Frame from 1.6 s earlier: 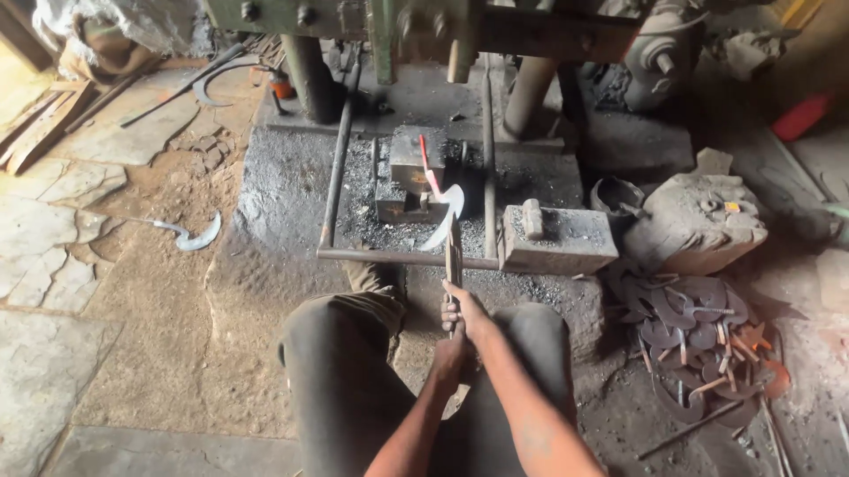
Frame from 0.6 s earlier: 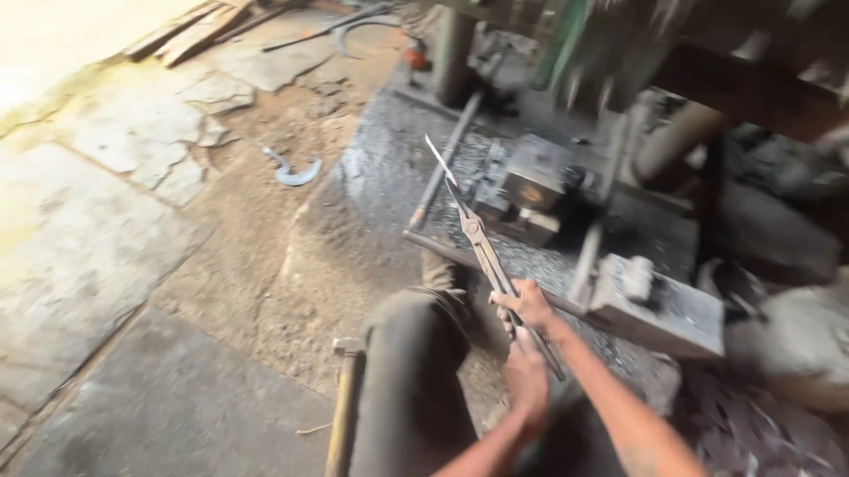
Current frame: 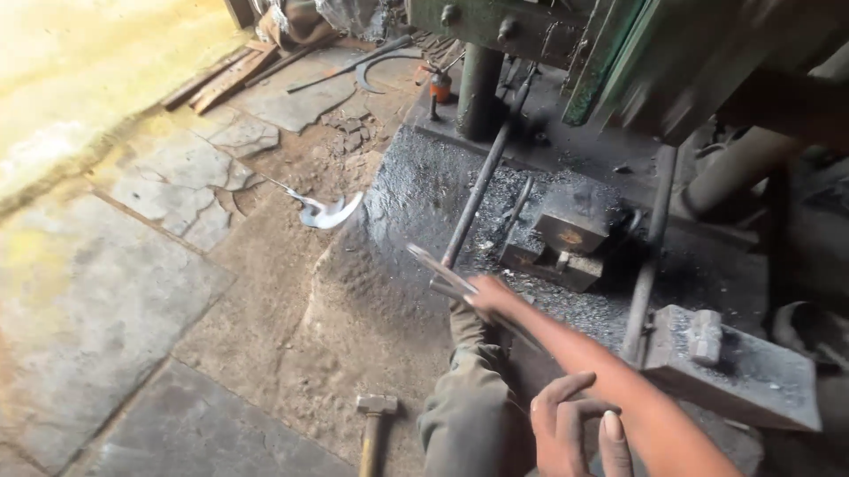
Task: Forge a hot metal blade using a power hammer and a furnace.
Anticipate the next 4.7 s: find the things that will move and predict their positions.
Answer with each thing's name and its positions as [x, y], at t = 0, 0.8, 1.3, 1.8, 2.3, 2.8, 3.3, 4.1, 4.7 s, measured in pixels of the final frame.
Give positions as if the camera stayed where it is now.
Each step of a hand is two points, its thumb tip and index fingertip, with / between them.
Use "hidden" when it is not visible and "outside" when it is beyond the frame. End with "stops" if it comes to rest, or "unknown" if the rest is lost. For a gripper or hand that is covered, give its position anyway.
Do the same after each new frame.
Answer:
long metal tongs: [458, 285] outside outside outside outside outside outside outside outside
right hand: [471, 296]/[470, 298] outside outside outside outside unknown

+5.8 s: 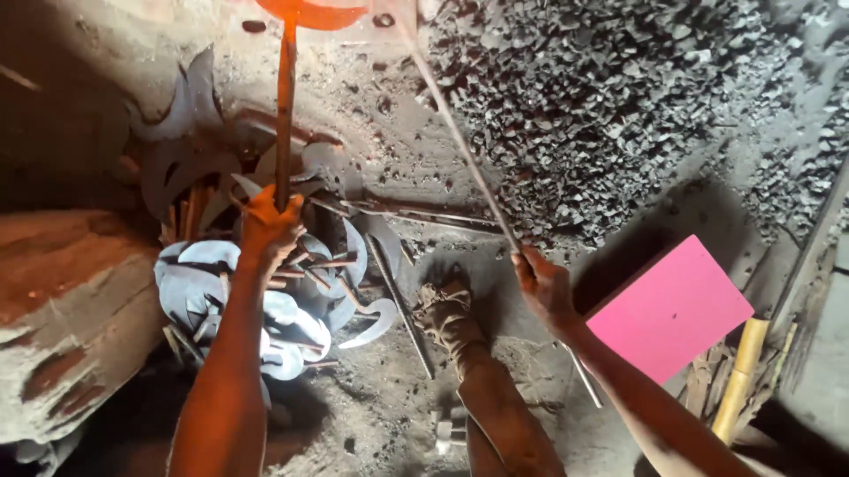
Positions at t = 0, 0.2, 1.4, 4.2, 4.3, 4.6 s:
long metal tongs: [284, 139] [277, 176] outside outside outside outside
sickle blade with glowing tang: [316, 13] [294, 50] outside outside outside outside
long thin metal poker rod: [497, 212] [534, 206] hidden hidden hidden hidden
left hand: [299, 190]/[298, 192] [293, 242]/[293, 248] outside outside outside outside
right hand: [516, 256]/[516, 247] [550, 261]/[553, 252] outside outside outside outside

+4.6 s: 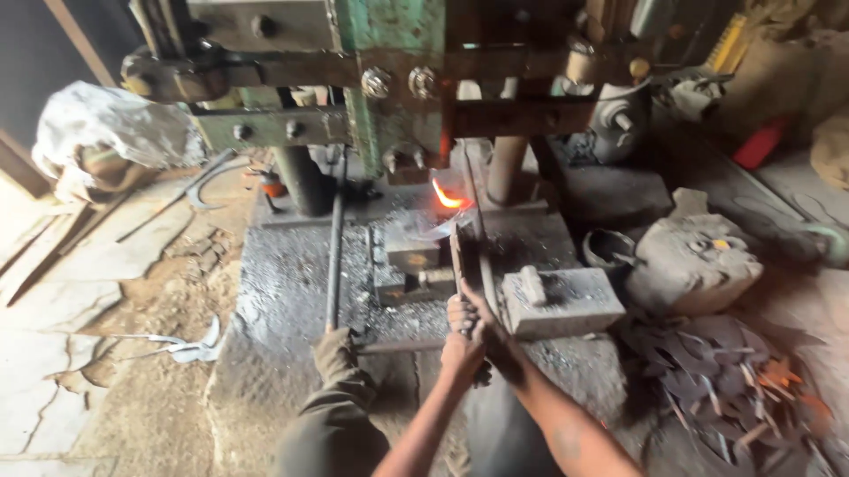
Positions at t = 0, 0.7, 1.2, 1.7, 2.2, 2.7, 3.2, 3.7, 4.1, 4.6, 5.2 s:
long metal tongs: [459, 278] [440, 277] [439, 274] [446, 279] [449, 282] [450, 282] [450, 282] [451, 285] [456, 288] [454, 293] [445, 282]
sickle blade with glowing tang: [463, 216] [443, 223] [441, 219] [445, 226] [451, 227] [454, 229] [452, 229] [451, 233] [440, 219] [435, 220] [451, 228]
left hand: [488, 326]/[476, 338] [454, 319]/[444, 333] [453, 316]/[445, 328] [463, 325]/[457, 336] [465, 327]/[460, 338] [466, 329]/[460, 342] [466, 329]/[459, 341] [467, 332]/[466, 349] [469, 330]/[477, 356] [467, 331]/[475, 354] [457, 328]/[452, 343]
right hand: [464, 279]/[467, 301] [444, 277]/[445, 295] [443, 275]/[442, 292] [451, 280]/[448, 292] [455, 283]/[453, 298] [455, 286]/[452, 298] [455, 285]/[454, 298] [455, 289]/[455, 303] [449, 301]/[459, 314] [446, 302]/[454, 316] [448, 283]/[449, 298]

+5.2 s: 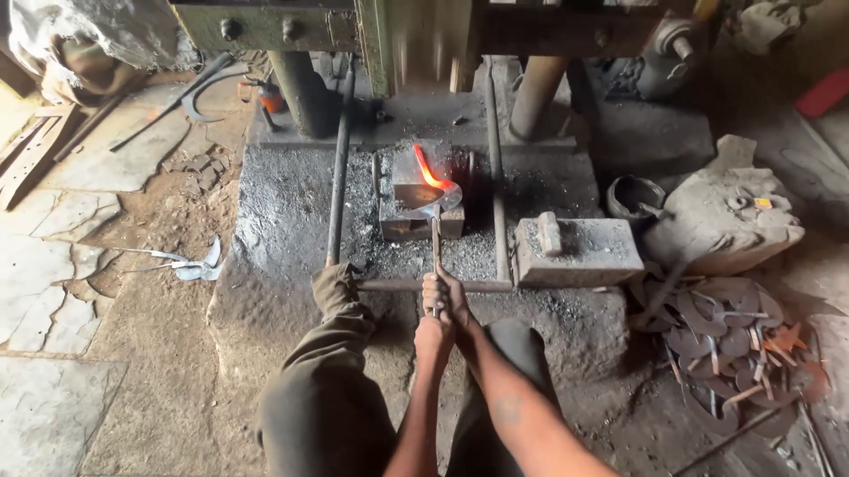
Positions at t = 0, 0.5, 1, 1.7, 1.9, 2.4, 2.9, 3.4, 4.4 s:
long metal tongs: [436, 258] [440, 258] [451, 274] [446, 267] [446, 271] stops
left hand: [444, 312]/[438, 326] [446, 310]/[439, 328] [461, 323]/[468, 349] [453, 320]/[453, 342] [453, 320]/[466, 349] [455, 320]/[451, 343] [447, 321]/[454, 351] stops
right hand: [439, 261]/[439, 278] [443, 260]/[441, 278] [441, 282]/[451, 301] [445, 274]/[446, 289] [434, 281]/[443, 297] [443, 275]/[446, 294] [433, 279]/[439, 298] [438, 279]/[446, 298] [430, 280]/[441, 300]

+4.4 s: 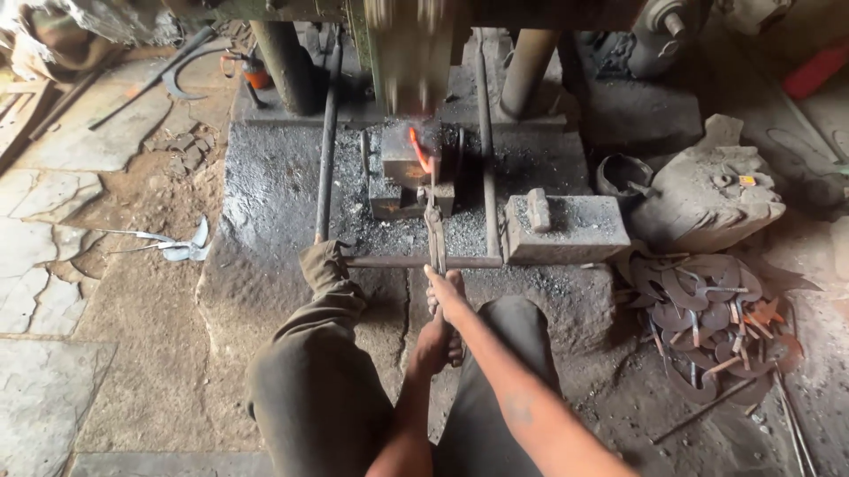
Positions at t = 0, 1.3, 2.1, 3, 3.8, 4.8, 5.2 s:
sickle blade with glowing tang: [432, 168] [430, 169] [429, 170] [438, 181] [431, 194] [432, 196] [435, 174]
left hand: [441, 298]/[447, 329] [435, 295]/[439, 328] [437, 297]/[440, 329] [432, 300]/[435, 323] [433, 302]/[430, 317] [434, 299]/[427, 317] [431, 300]/[433, 326]

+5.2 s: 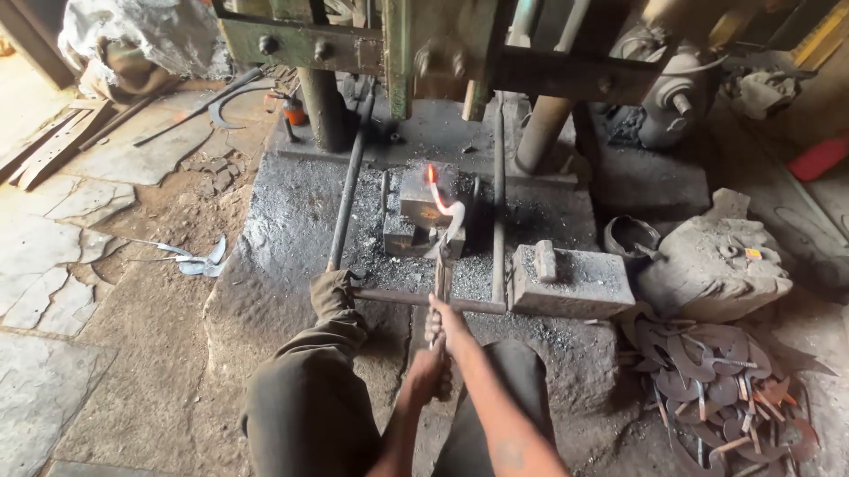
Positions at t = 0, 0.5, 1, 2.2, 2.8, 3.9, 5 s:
sickle blade with glowing tang: [455, 215] [454, 219] [459, 224] [451, 210] [456, 235] [459, 225] [463, 235]

